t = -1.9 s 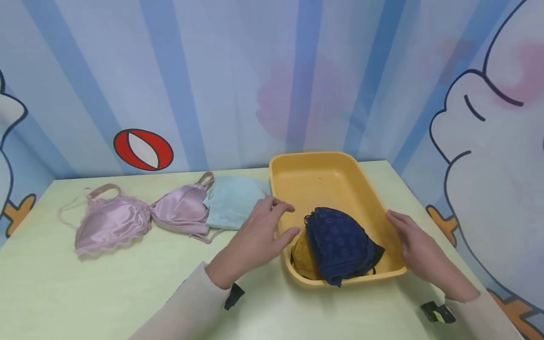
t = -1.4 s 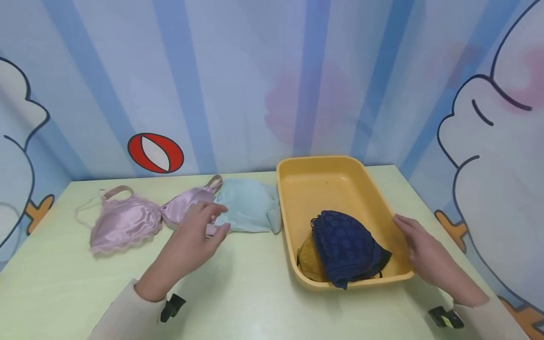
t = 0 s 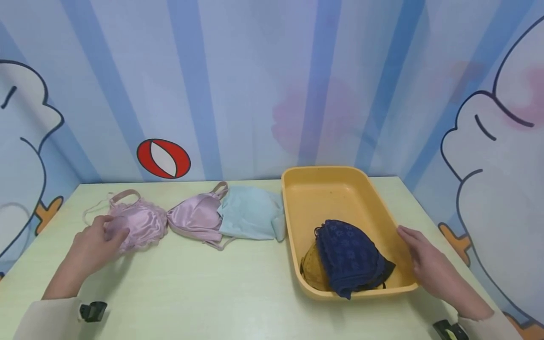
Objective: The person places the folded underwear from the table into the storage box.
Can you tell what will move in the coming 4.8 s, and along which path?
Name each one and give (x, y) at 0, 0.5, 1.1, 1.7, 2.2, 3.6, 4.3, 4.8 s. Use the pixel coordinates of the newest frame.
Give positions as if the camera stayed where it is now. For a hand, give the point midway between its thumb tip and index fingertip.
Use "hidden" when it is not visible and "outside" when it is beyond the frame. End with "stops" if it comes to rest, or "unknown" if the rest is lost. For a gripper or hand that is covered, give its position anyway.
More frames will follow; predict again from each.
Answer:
pink satin bra with lace trim: (133, 225) (133, 225) (135, 223) (137, 223) (138, 222) (120, 211) (132, 199) (146, 186)
left hand: (131, 219) (128, 219) (128, 219) (131, 218) (132, 220) (117, 209) (125, 200) (136, 191)

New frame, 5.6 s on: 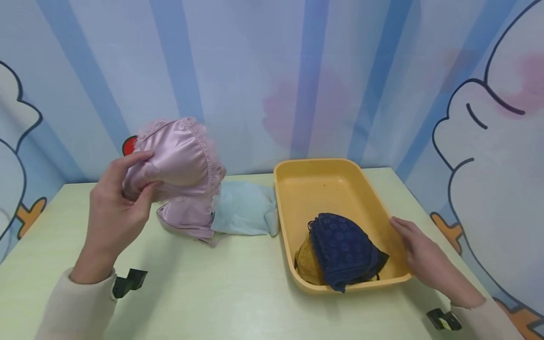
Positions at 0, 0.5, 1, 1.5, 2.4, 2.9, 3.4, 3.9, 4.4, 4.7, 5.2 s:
pink satin bra with lace trim: (174, 159) (231, 154) (270, 156) (304, 172) (308, 194) (315, 201) (320, 199) (315, 199) stops
left hand: (163, 171) (216, 166) (254, 165) (290, 176) (303, 186) (302, 196) (305, 197) (293, 186) (274, 184) (259, 186) (220, 188)

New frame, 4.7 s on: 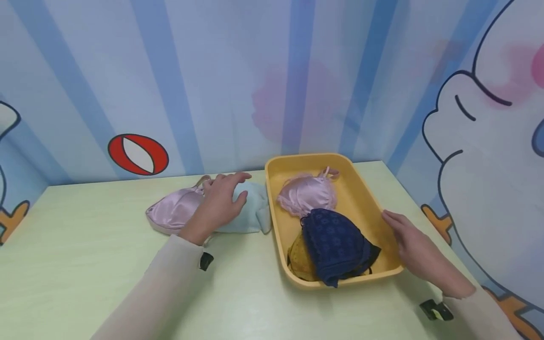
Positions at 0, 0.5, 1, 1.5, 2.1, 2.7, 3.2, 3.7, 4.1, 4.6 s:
plain pink satin bra: (176, 210) (176, 210) (176, 210) (176, 210) (181, 211) (184, 210) (184, 205) (177, 198) (160, 183) (163, 166)
left hand: (250, 183) (211, 186) (182, 194) (177, 202) (179, 205) (184, 204) (181, 197) (169, 193) (155, 183) (154, 167)

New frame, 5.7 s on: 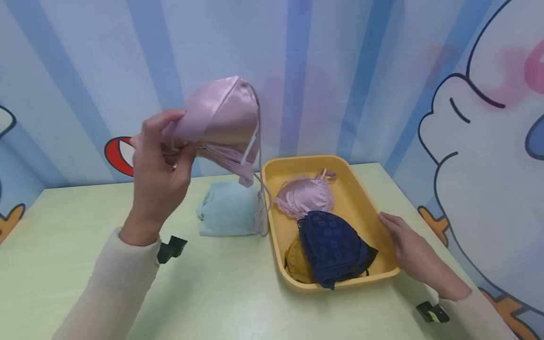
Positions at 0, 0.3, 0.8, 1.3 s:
plain pink satin bra: (217, 120) (245, 113) (278, 110) (303, 100)
left hand: (194, 133) (223, 127) (256, 122) (279, 112)

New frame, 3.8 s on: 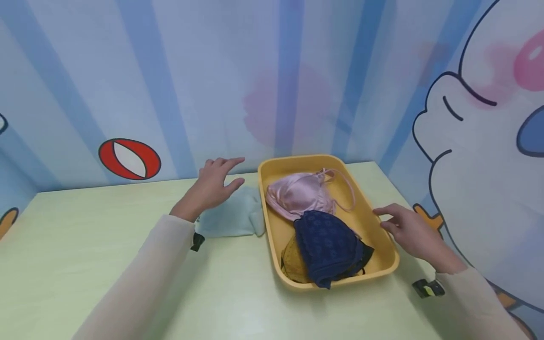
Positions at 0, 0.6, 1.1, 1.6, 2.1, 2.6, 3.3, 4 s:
mint green bra: (231, 212) (231, 212) (231, 212) (231, 210) (234, 210) (235, 207) (219, 189) (221, 157)
left hand: (246, 171) (213, 195) (214, 203) (226, 204) (230, 203) (234, 198) (210, 181) (215, 154)

